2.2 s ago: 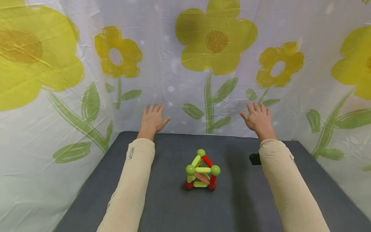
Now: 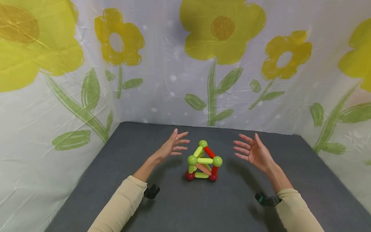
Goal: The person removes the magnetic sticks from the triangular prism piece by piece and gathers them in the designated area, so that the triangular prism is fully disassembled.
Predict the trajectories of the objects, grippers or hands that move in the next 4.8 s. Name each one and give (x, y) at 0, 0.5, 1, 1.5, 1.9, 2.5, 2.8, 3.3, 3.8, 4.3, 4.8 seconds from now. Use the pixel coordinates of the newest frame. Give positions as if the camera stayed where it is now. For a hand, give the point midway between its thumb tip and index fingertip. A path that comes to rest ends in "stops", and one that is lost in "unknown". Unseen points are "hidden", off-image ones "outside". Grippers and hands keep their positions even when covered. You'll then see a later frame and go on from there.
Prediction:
green magnetic ball: (217, 161) (217, 161) (217, 161) (217, 161) (212, 160) (212, 159) (212, 159) (212, 158) (215, 155) (222, 147) (223, 143)
left hand: (179, 131) (189, 146) (193, 157) (192, 157) stops
right hand: (241, 134) (232, 144) (224, 148) (213, 154) (205, 159) (205, 158) (205, 157) (206, 154) (208, 152) (218, 144) (219, 140)

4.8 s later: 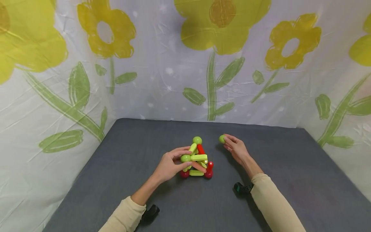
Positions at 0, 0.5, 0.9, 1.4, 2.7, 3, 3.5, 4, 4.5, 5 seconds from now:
green magnetic ball: (223, 139) (221, 137) (217, 138) (217, 136) stops
right hand: (219, 136) (217, 133) (213, 133) (213, 132) (222, 132) (219, 138) (212, 147) (206, 159) stops

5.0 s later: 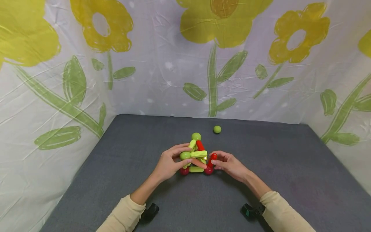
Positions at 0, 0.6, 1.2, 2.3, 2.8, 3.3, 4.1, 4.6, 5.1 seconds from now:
red magnetic stick: (212, 160) (214, 156) (218, 155) (226, 139) stops
right hand: (206, 158) (208, 154) (212, 151) (224, 135) (224, 136) (224, 135) (227, 132) (212, 139) (200, 142)

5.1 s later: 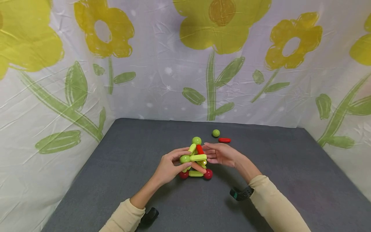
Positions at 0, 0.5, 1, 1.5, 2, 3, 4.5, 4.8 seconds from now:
red magnetic stick: (200, 150) (200, 150) (200, 150) (202, 150) (203, 152) (210, 152) (226, 146) (226, 144)
right hand: (199, 145) (198, 143) (197, 143) (195, 146) (194, 147) (204, 145) (226, 143) (225, 143)

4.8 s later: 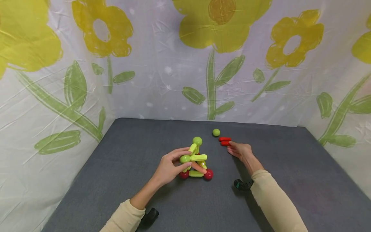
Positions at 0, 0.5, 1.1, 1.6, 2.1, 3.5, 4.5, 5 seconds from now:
light green magnetic stick: (199, 158) (199, 158) (199, 158) (199, 158) (199, 158) (198, 157) (200, 152) (209, 146)
right hand: (225, 142) (225, 141) (226, 141) (227, 141) (218, 141) (191, 154) (194, 148) (204, 143)

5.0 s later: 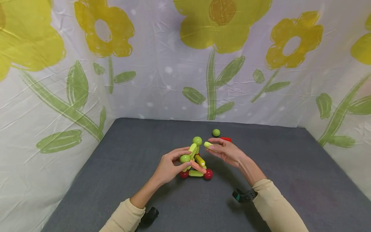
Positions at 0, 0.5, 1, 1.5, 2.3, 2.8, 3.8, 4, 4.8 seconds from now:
light green magnetic stick: (209, 146) (214, 144) (218, 146) (221, 148) (227, 148) stops
right hand: (205, 143) (210, 142) (213, 144) (216, 144) (225, 145) (226, 145) (228, 144) (228, 145) (220, 147)

